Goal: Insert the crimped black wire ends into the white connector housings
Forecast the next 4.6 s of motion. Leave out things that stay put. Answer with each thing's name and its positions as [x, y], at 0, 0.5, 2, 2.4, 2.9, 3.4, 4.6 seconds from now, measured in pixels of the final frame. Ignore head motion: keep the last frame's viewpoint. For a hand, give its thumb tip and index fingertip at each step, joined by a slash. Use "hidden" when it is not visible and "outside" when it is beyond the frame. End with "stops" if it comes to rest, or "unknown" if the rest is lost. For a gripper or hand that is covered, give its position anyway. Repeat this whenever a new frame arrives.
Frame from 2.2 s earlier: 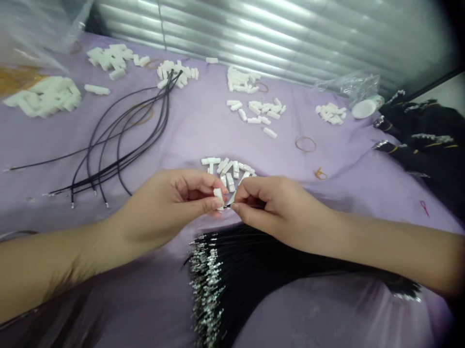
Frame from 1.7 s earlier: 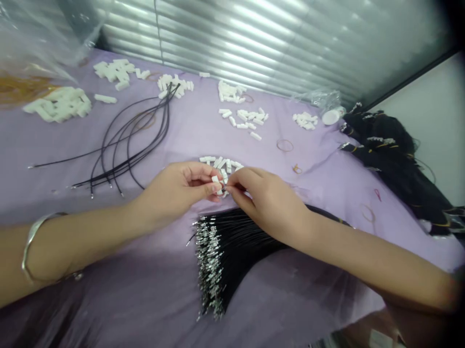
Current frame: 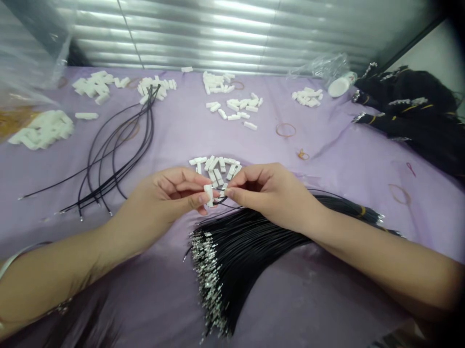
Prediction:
black crimped wire: [223, 198] [227, 195] [224, 186] [223, 188] [222, 190] [221, 193] [229, 195]
right hand: [228, 194]/[232, 201] [232, 197]/[235, 202] [225, 186]/[227, 197] [226, 185]/[227, 197] [225, 193]/[227, 204] [225, 196]/[225, 205] [235, 186]/[231, 197]

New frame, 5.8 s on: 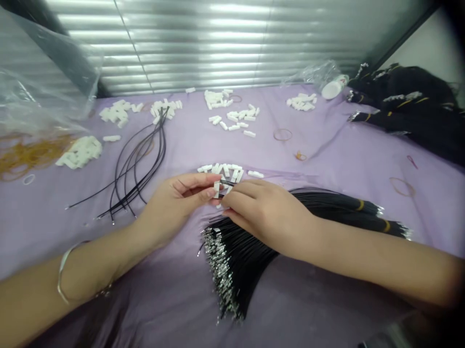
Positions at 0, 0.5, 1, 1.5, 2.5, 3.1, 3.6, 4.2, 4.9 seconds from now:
white connector housing: [217, 189] [223, 186] [222, 189] [220, 195] [214, 209] [214, 209] [214, 211] [214, 212] [215, 208]
black crimped wire: [229, 183] [236, 181] [250, 186] [290, 191] [262, 200] [225, 205] [225, 207] [225, 206] hidden
black crimped wire: hidden hidden hidden hidden [224, 239] [222, 229] [226, 219] stops
left hand: [219, 193]/[221, 179] [223, 192]/[225, 178] [222, 195]/[227, 188] [218, 199]/[223, 194] [220, 205]/[223, 204] [219, 215]/[223, 212] stops
right hand: [227, 210]/[224, 208] [226, 219]/[227, 221] [229, 225]/[224, 224] [227, 226]/[224, 235] [238, 231]/[233, 236] [231, 228]/[230, 237] [235, 220]/[242, 229] [234, 221]/[235, 228] [228, 218]/[231, 229]

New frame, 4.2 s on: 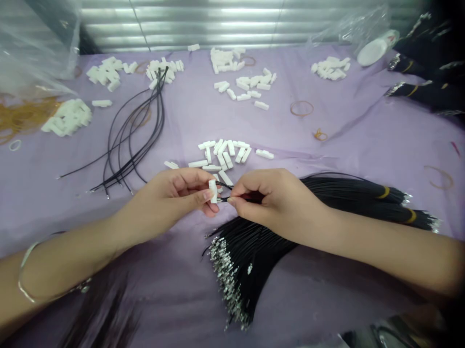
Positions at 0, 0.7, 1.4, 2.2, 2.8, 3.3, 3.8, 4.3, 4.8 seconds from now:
white connector housing: [213, 191] [214, 187] [213, 188] [215, 181] [213, 193] [211, 190] [211, 191] [213, 194] [213, 195]
black crimped wire: [226, 199] [226, 197] [230, 198] [221, 190] hidden hidden hidden hidden hidden
black crimped wire: hidden hidden hidden [225, 233] [223, 205] [231, 183] [230, 184] [227, 186] [225, 183]
left hand: [219, 194]/[225, 194] [221, 192]/[227, 192] [219, 190]/[222, 187] [218, 185]/[221, 183] [219, 195]/[223, 191] [218, 192]/[218, 193] [216, 192]/[219, 188] [218, 195]/[220, 191] [218, 198]/[223, 198]
right hand: [236, 203]/[236, 210] [229, 200]/[232, 211] [233, 200]/[231, 203] [231, 226]/[232, 231] [229, 210]/[230, 216] [236, 190]/[240, 194] [233, 193]/[240, 195] [232, 195]/[240, 199] [230, 192]/[235, 198]

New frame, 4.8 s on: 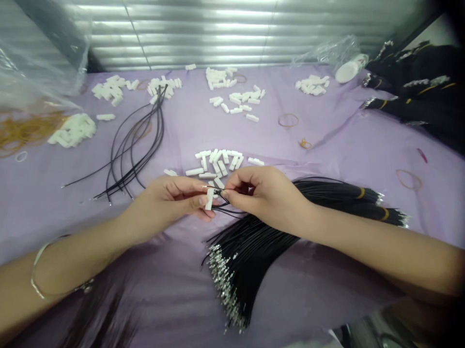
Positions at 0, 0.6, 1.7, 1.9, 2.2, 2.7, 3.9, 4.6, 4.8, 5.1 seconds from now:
white connector housing: [209, 199] [211, 202] [207, 197] [208, 200] [209, 200] [210, 204] [209, 203] [200, 197] [218, 162] [249, 144]
bunch of black wires with connector: hidden hidden hidden hidden hidden hidden hidden [220, 200] [232, 180] [247, 162]
left hand: [214, 202]/[218, 202] [217, 201]/[214, 207] [212, 195]/[216, 194] [213, 197]/[216, 196] [216, 198]/[215, 199] [216, 201]/[220, 197] [215, 200]/[223, 189] [208, 192]/[213, 186] [197, 186]/[198, 183] [254, 276]/[252, 221]
right hand: [224, 196]/[229, 201] [225, 197]/[229, 204] [228, 193]/[228, 197] [227, 198]/[228, 200] [231, 195]/[231, 203] [224, 200]/[232, 205] [221, 197]/[225, 204] [229, 209]/[231, 204] [229, 190]/[242, 195] [239, 165]/[241, 179]

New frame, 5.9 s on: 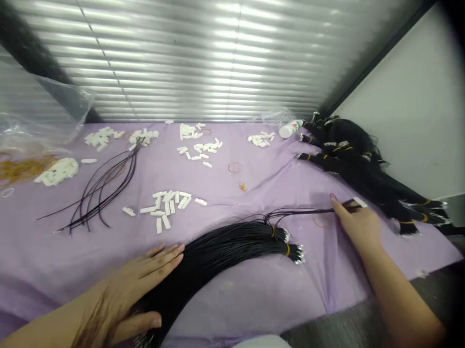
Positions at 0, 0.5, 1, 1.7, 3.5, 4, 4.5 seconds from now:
white connector housing: [360, 202] [304, 178] stops
white connector housing: hidden hidden hidden [160, 215] outside [165, 216] [157, 220]
bunch of black wires with connector: [309, 211] [274, 189] stops
left hand: [153, 311]/[176, 262] [177, 253]/[179, 250] [189, 231]/[196, 232] [158, 218]/[166, 213] outside [171, 223]/[171, 211] [155, 225]/[166, 212]
right hand: [327, 204]/[338, 214] [330, 196]/[329, 199] [244, 220]/[242, 221] [180, 242]/[180, 245] outside [166, 262]/[166, 273] [163, 264]/[161, 272]

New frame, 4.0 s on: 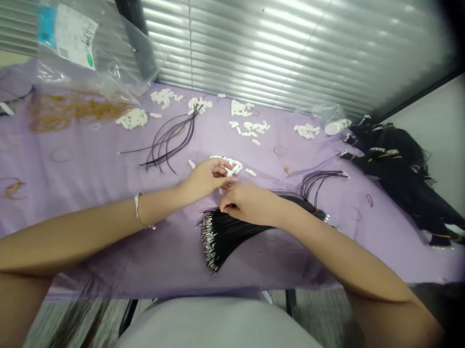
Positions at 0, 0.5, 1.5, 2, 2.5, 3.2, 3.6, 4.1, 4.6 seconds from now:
white connector housing: [230, 173] [223, 175] [222, 187] [221, 186] [221, 187] [221, 189] [222, 189] [222, 191] [223, 194]
black crimped wire: hidden [218, 209] [234, 191] [234, 192] [233, 195] [233, 195] [232, 196] [232, 200] [232, 203]
left hand: [236, 179]/[233, 170] [224, 177]/[228, 171] [223, 186]/[228, 179] [224, 189]/[228, 179] [224, 189]/[227, 181] [223, 192]/[226, 185] [225, 192]/[228, 185] [225, 194]/[228, 186] [225, 197]/[228, 190]
right hand: [228, 209]/[226, 217] [224, 211]/[221, 216] [236, 193]/[239, 200] [237, 195]/[240, 200] [237, 198]/[239, 203] [238, 197]/[240, 203] [236, 199]/[238, 204] [237, 201]/[237, 203] [237, 205]/[237, 208]

